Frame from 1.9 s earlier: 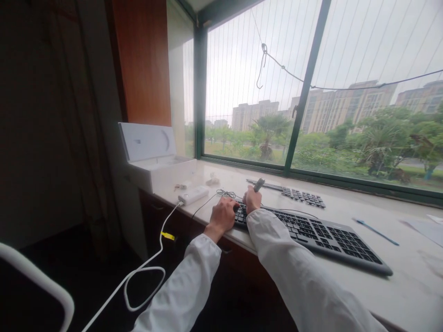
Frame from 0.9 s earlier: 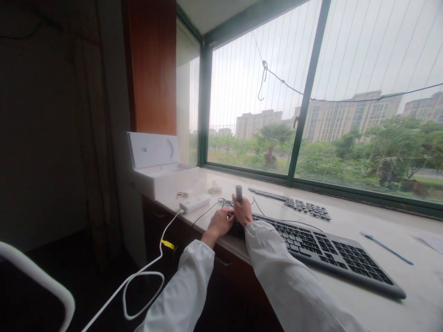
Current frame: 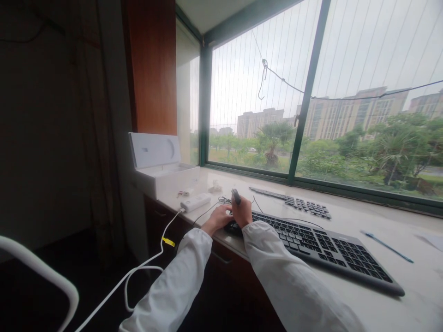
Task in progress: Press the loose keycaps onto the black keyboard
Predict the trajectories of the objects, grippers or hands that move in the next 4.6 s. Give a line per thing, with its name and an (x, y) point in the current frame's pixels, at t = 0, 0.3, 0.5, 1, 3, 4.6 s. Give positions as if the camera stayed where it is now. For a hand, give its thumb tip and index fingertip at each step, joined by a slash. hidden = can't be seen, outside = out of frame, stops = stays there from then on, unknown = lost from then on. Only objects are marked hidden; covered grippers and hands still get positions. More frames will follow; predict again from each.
gray-handled prying tool: (237, 198) (236, 198) (235, 199) (234, 199) (235, 201) (225, 211)
right hand: (233, 197)/(234, 205) (233, 198)/(233, 205) (233, 198)/(232, 205) (232, 200)/(231, 206) (231, 199)/(231, 206) (224, 208)/(222, 208)

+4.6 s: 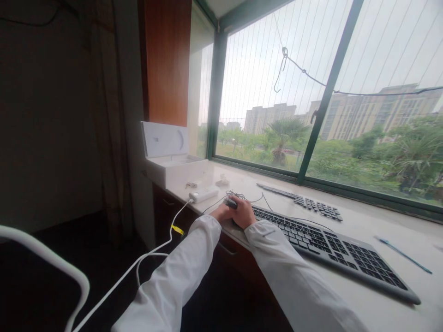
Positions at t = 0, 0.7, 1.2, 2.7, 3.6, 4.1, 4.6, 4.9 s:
gray-handled prying tool: (233, 204) (287, 193) (366, 221) (348, 224) stops
small black keycap: hidden (245, 207) (245, 210) (257, 183) stops
left hand: (243, 209)/(244, 207) (249, 207)/(249, 206) (250, 211)/(249, 208) (260, 184)/(259, 184) (261, 185)/(262, 184) (261, 185)/(260, 183) (261, 185)/(260, 183) (259, 180)/(258, 178)
right hand: (233, 201)/(230, 201) (283, 192)/(282, 193) (359, 218)/(363, 221) (351, 225)/(349, 229) stops

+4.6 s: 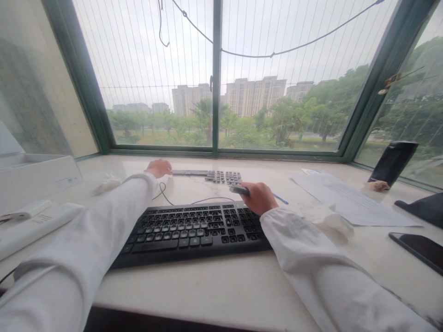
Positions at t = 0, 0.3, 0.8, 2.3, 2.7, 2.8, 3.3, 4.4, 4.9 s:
gray-handled prying tool: (241, 190) (239, 190) (239, 188) (141, 183) (143, 183) (143, 183) (100, 199) (90, 212) (92, 212)
left hand: (170, 173)/(170, 170) (163, 169)/(163, 166) (145, 187)/(142, 187) (91, 235)/(117, 221) (91, 236)/(118, 222) (92, 235)/(118, 222) (110, 227)/(118, 224) (110, 233)/(113, 233) unknown
right hand: (240, 189)/(241, 194) (241, 190)/(241, 195) (241, 190)/(240, 192) (127, 181)/(128, 198) (125, 182)/(119, 198) (126, 181)/(120, 198) (81, 199)/(100, 216) (86, 213)/(86, 224) (86, 215)/(86, 225)

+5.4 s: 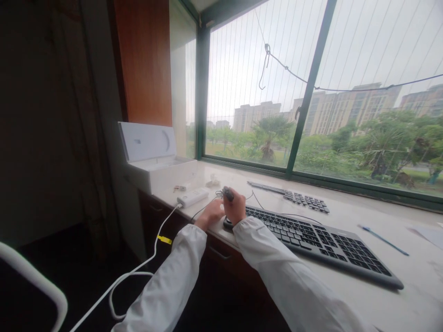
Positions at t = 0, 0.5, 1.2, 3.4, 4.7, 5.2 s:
gray-handled prying tool: (229, 195) (240, 194) (351, 208) (326, 217) stops
small black keycap: hidden (228, 202) (229, 207) hidden (250, 182) (249, 181)
right hand: (223, 193)/(221, 199) (240, 193)/(240, 194) (344, 206)/(346, 208) (327, 214)/(326, 218) stops

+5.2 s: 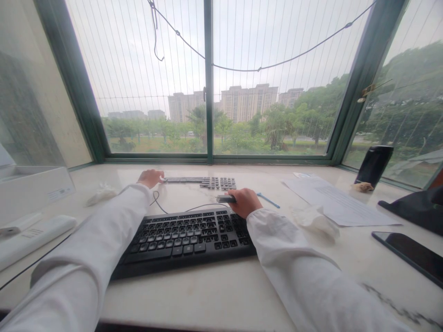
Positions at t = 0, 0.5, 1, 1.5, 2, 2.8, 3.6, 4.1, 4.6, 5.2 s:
gray-handled prying tool: (228, 199) (227, 199) (226, 197) (230, 189) (223, 186) (219, 195) (199, 199) (195, 211) (212, 190) (220, 190)
left hand: (163, 182)/(163, 179) (164, 181)/(164, 179) (166, 171)/(163, 169) (191, 212)/(189, 220) (192, 237)/(201, 231) (192, 239)/(199, 235) (193, 238)/(198, 234) (196, 238)/(194, 237) (191, 228)/(191, 218) (197, 232)/(195, 225)
right hand: (227, 197)/(228, 199) (228, 198)/(228, 199) (227, 195)/(228, 198) (227, 188)/(226, 193) (208, 186)/(216, 200) (202, 193)/(211, 206) (186, 199)/(193, 214) (184, 207)/(188, 221) (203, 194)/(210, 206) (219, 194)/(221, 197)

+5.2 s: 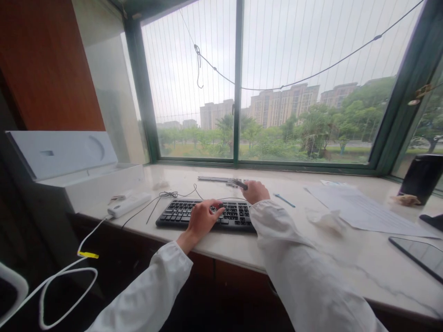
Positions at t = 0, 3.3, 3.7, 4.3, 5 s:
small black keycap: (219, 207) (225, 181) (226, 181) (225, 181) hidden
left hand: (224, 208)/(222, 205) (226, 183)/(226, 181) (225, 182)/(226, 182) (225, 182)/(225, 182) (220, 195)/(219, 200)
right hand: (241, 188)/(242, 191) (249, 196)/(250, 196) unknown

